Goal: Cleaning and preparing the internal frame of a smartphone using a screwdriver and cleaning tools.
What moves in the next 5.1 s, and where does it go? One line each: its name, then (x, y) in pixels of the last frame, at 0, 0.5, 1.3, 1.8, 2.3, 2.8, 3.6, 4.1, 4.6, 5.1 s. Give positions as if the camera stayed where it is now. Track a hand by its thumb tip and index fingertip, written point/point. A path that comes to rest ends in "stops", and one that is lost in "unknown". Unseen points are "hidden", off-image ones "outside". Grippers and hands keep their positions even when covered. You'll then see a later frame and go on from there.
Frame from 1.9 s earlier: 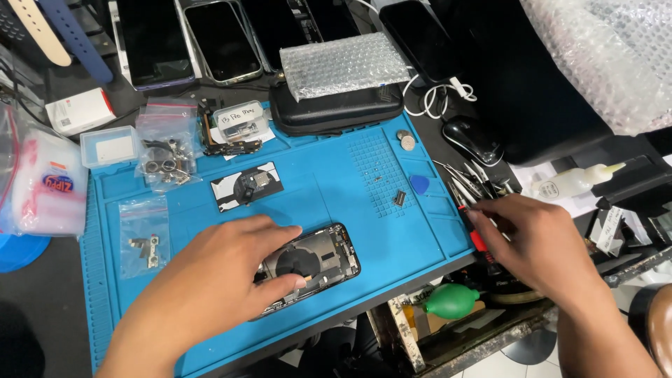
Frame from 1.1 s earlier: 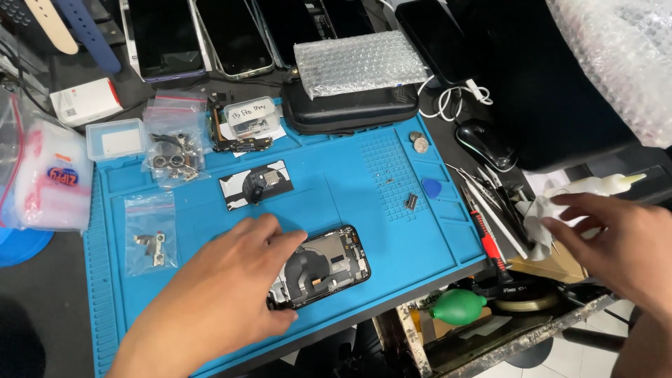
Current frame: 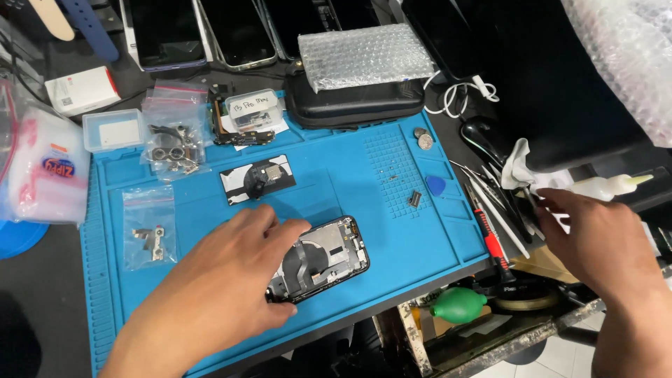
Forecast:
gray precision screwdriver: (546, 205) (552, 204) (390, 250) (389, 248) (383, 253) (537, 221) (523, 213) (514, 208) (488, 201) (494, 200)
right hand: (548, 216)/(542, 196) (547, 224)/(562, 162) (382, 264)/(393, 244) (385, 262)/(396, 239) (374, 268)/(386, 245) (528, 209)/(524, 167) (496, 241)/(496, 226) (500, 211)/(499, 195) (475, 202)/(474, 188) (478, 197)/(487, 200)

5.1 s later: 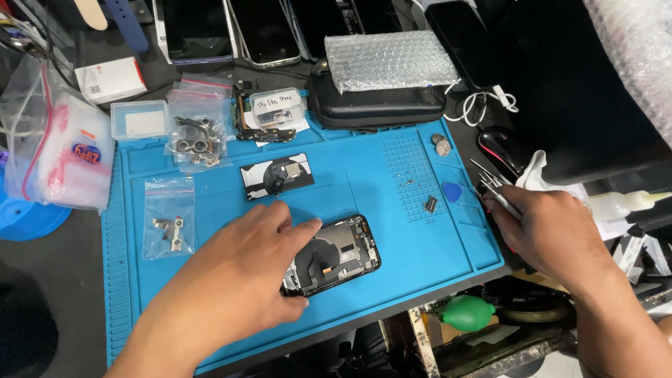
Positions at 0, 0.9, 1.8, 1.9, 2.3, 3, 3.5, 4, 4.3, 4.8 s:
gray precision screwdriver: (509, 208) (578, 218) (554, 218) (544, 223) (564, 230) (576, 219) (569, 220) (576, 215) (549, 257) (428, 236)
right hand: (494, 204)/(502, 208) (549, 219)/(554, 216) (519, 225)/(526, 224) (513, 233)/(519, 226) (535, 236)/(551, 244) (554, 223)/(563, 211) (559, 221)/(568, 233) (569, 220)/(562, 199) (620, 269)/(532, 233) (413, 252)/(442, 190)

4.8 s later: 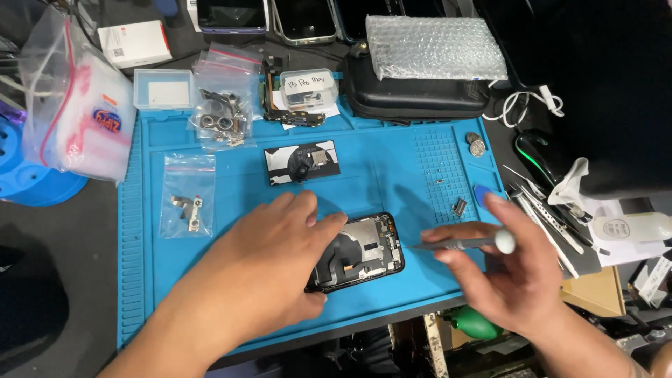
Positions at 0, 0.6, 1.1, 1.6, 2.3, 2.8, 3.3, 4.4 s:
gray precision screwdriver: (464, 244) (439, 248) (433, 256) stops
right hand: (443, 258)/(488, 196) (422, 263)/(446, 230) (409, 268)/(436, 253) (435, 266)/(435, 243) (436, 264)/(436, 243) (443, 260)/(437, 237) (446, 255)/(439, 235) (438, 268)/(446, 247)

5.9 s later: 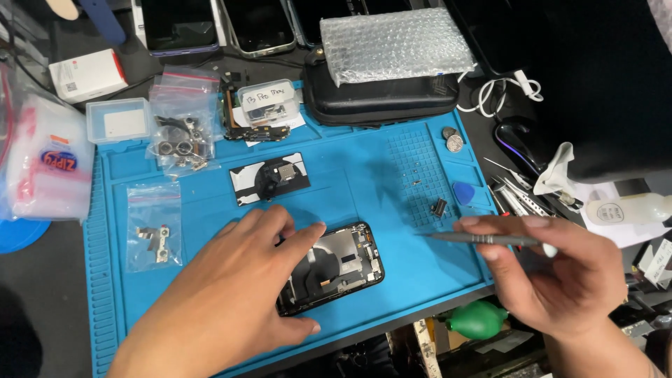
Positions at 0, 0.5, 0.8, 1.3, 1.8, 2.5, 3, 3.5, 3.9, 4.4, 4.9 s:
gray precision screwdriver: (488, 239) (464, 254) (467, 254) (527, 213) (450, 240) (412, 275) (403, 285) (415, 275) (412, 279) (414, 287) (419, 281)
left hand: (309, 336)/(321, 230) (383, 257)/(379, 232) (385, 255)/(379, 257) (359, 177)/(377, 178) (335, 174)/(383, 162) (231, 228)/(237, 213) (232, 224)/(236, 213) (229, 219)/(233, 210) (227, 218)/(230, 209) (228, 217)/(234, 203) (227, 219)/(233, 203)
right hand: (490, 248)/(526, 223) (468, 269)/(515, 248) (471, 267)/(520, 251) (520, 222)/(571, 186) (437, 261)/(444, 219) (411, 287)/(421, 264) (409, 296)/(411, 283) (415, 286)/(416, 266) (417, 292)/(416, 266) (408, 311)/(418, 284) (422, 289)/(419, 270)

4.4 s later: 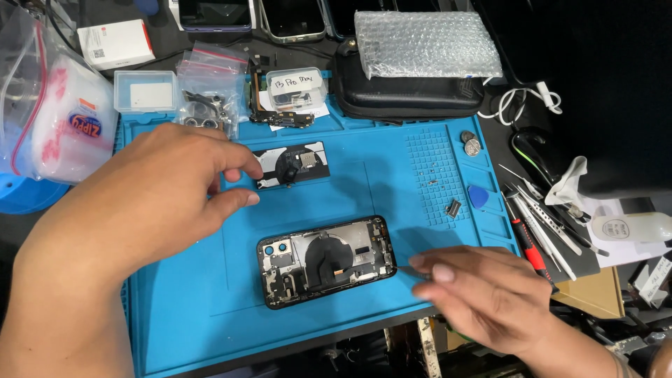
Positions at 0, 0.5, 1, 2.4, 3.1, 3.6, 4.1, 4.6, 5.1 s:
gray precision screwdriver: (430, 277) (435, 273) (437, 279) (450, 273) (440, 277) (450, 278) (504, 184) (478, 188) (481, 215)
right hand: (421, 301)/(437, 274) (437, 281)/(437, 261) (425, 292)/(442, 264) (444, 285)/(467, 256) (433, 289)/(447, 261) (441, 289)/(463, 263) (492, 188)/(531, 173) (467, 192)/(498, 177) (473, 224)/(475, 200)

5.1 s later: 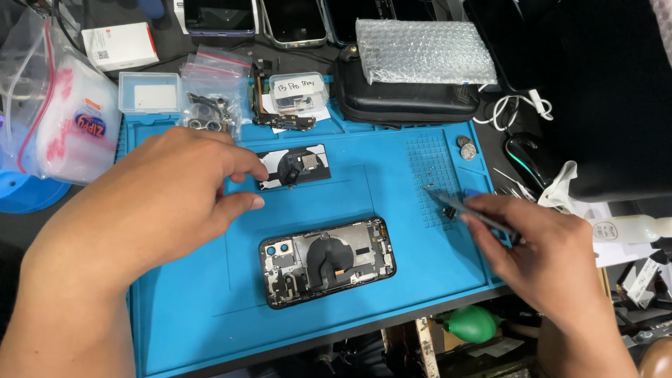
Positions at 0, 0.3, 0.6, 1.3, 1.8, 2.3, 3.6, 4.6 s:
gray precision screwdriver: (478, 216) (467, 229) (455, 229) (461, 242) (483, 235) (450, 277) (429, 284) (435, 280)
left hand: (252, 202)/(259, 181) (253, 204)/(261, 182) (253, 204)/(260, 182) (253, 208)/(261, 179) (255, 209)/(261, 180) (255, 202)/(261, 176) (263, 207)/(262, 176) (264, 209)/(265, 178)
right hand: (470, 225)/(472, 202) (466, 237)/(455, 217) (451, 240)/(432, 197) (466, 265)/(431, 201) (463, 250)/(453, 218) (440, 292)/(475, 262) (434, 295)/(439, 283) (440, 288)/(448, 267)

